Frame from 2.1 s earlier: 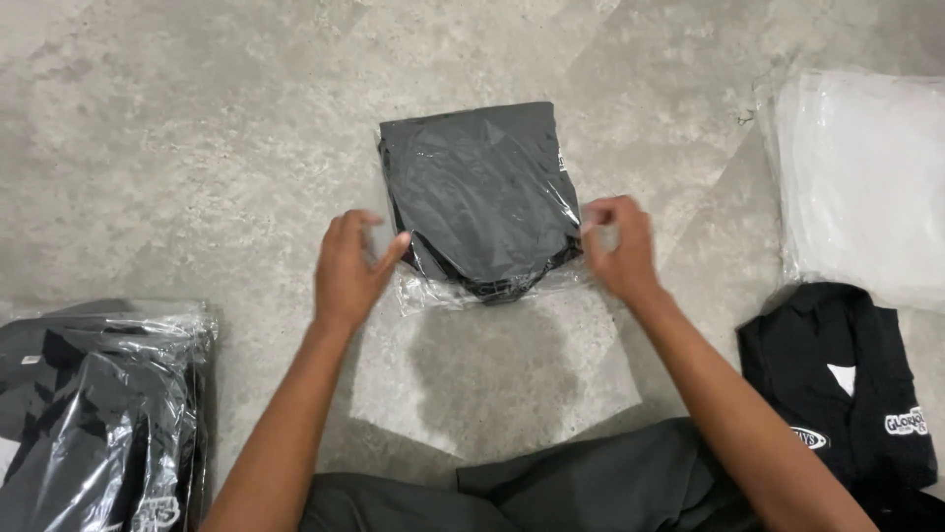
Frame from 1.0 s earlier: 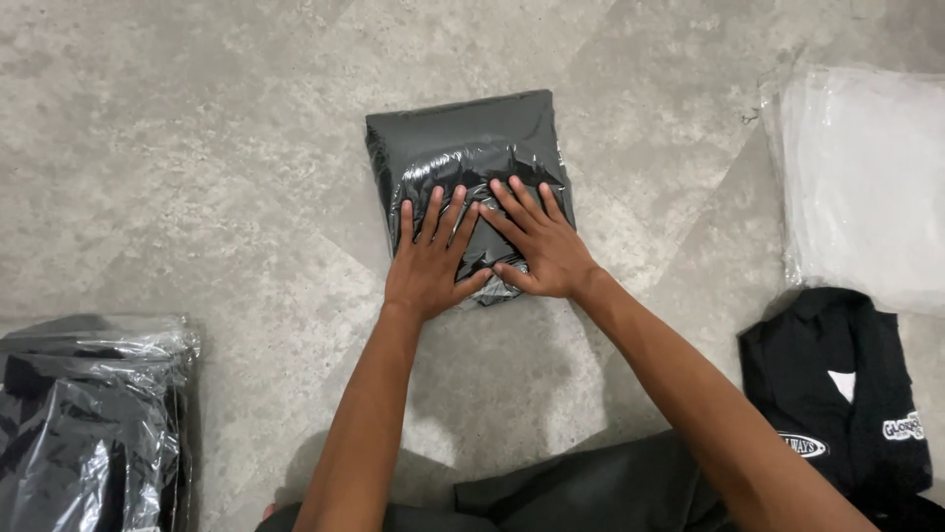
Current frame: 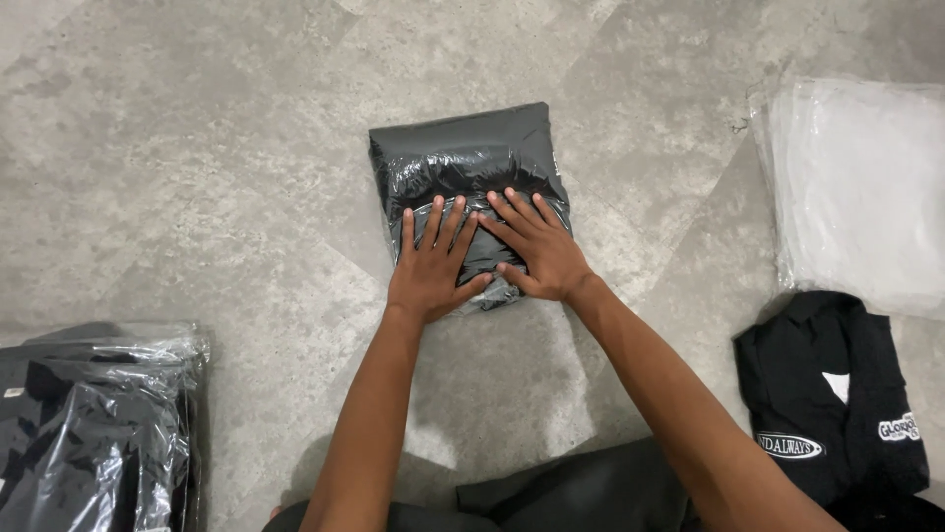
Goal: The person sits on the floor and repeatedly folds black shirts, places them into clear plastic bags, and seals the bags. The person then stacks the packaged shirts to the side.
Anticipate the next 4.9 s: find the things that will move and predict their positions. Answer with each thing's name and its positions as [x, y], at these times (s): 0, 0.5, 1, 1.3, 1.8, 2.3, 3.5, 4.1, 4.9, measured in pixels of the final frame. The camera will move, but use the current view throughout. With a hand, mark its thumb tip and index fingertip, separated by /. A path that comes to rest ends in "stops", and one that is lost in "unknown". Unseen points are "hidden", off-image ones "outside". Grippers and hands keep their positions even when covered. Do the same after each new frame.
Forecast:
black shirt in clear plastic bag: [468, 202] [477, 207] [487, 186] [531, 239] [529, 308] [524, 293] stops
left hand: [494, 277]/[478, 214] [485, 249]/[490, 239] [539, 298]/[536, 300] [546, 258]/[529, 245] [395, 296]/[388, 286] [518, 273]/[503, 219] [523, 276]/[505, 222] [514, 308]/[506, 260] [515, 307]/[505, 262]
right hand: [491, 268]/[476, 219] [566, 185]/[583, 165] [541, 205]/[552, 176] [603, 261]/[619, 254] [637, 316]/[603, 286] [528, 276]/[545, 215] [541, 284]/[550, 229] [524, 317]/[534, 261] [522, 320]/[534, 261]

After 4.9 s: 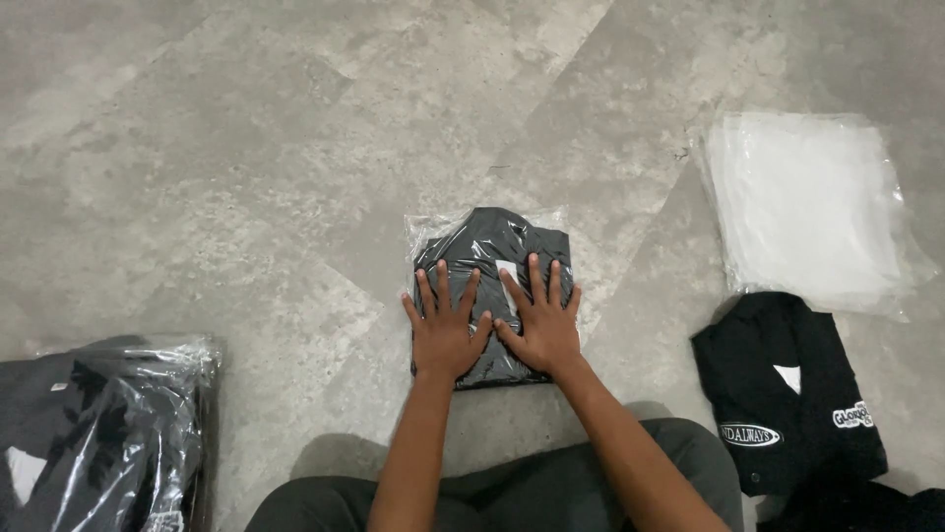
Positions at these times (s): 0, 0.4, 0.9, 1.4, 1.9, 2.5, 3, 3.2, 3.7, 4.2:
black shirt in clear plastic bag: [492, 299] [495, 314] [513, 360] [389, 333] [65, 475] [101, 460] [65, 478] [66, 474] [76, 467] outside
left hand: [487, 312]/[476, 272] [418, 311]/[405, 291] [440, 339]/[426, 337] [304, 315]/[298, 313] outside outside outside outside outside [120, 410]/[121, 393]
right hand: [493, 323]/[501, 271] [532, 323]/[569, 272] [559, 339]/[570, 346] [459, 307]/[461, 305] [94, 440]/[132, 433] [52, 510]/[56, 425] outside outside outside/[6, 470] [351, 426]/[348, 412]

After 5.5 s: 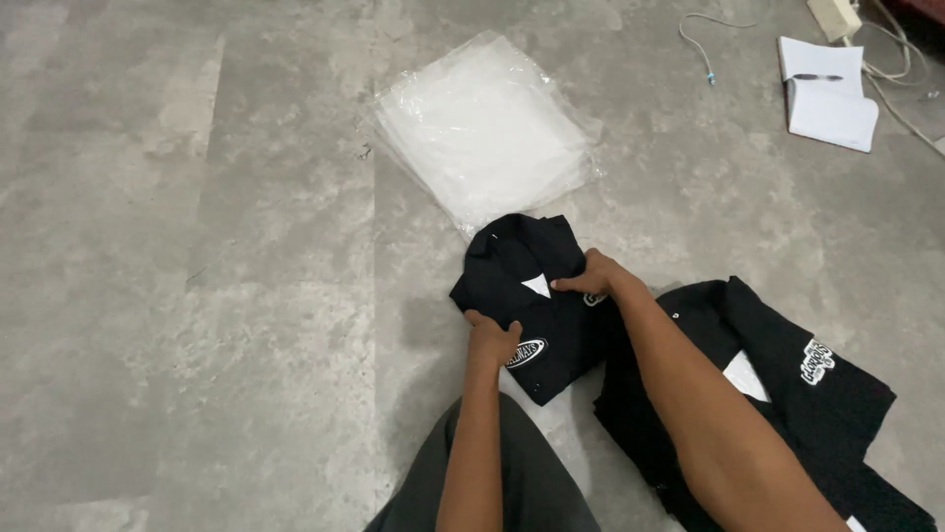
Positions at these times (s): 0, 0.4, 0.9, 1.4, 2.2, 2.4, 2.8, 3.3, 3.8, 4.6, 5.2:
folded black shirt: [534, 306] [457, 326] [277, 405] [279, 407] [249, 402] stops
clear plastic bag: hidden hidden hidden hidden [489, 130] [500, 137] [499, 142] [489, 146] [493, 128] [486, 132] [408, 252]
left hand: [512, 322]/[467, 313] [425, 342]/[383, 345] [217, 441]/[200, 448] [215, 456]/[133, 474] [496, 263]/[488, 221] [489, 271]/[484, 228] [480, 280]/[474, 238] [434, 225]/[431, 196] [440, 150]/[456, 131] [431, 108]/[429, 90] [333, 235]/[356, 267]
right hand: [550, 285]/[585, 263] [470, 321]/[482, 302] [282, 377]/[314, 349] [302, 349]/[335, 335] [520, 232]/[510, 188] [514, 230]/[514, 220] [474, 220]/[479, 227] [475, 231]/[480, 246] [485, 192]/[484, 217] [474, 219]/[485, 223] [338, 322]/[346, 327]

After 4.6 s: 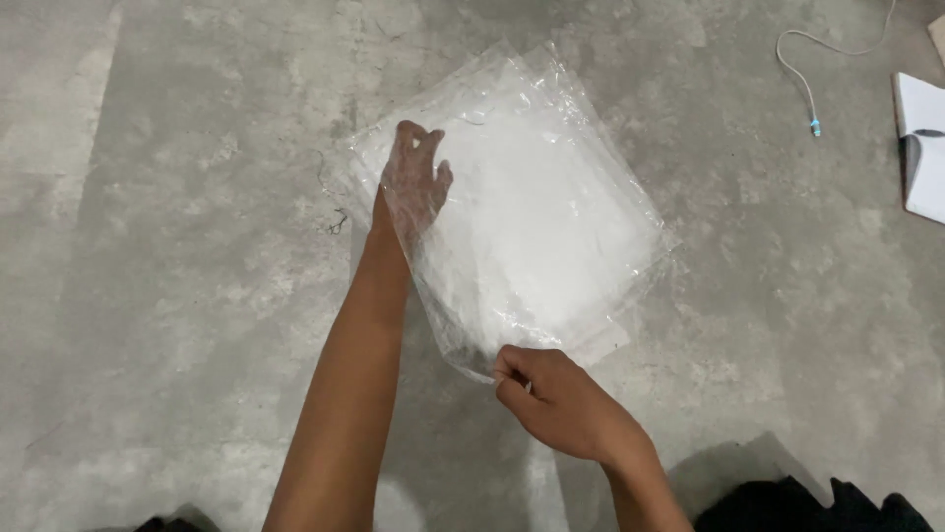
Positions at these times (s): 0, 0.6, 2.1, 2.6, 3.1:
clear plastic bag: [524, 222] [396, 479] outside outside outside
left hand: [440, 157]/[440, 133] [257, 467]/[307, 464] outside outside outside
right hand: [504, 382]/[522, 399] outside outside outside outside

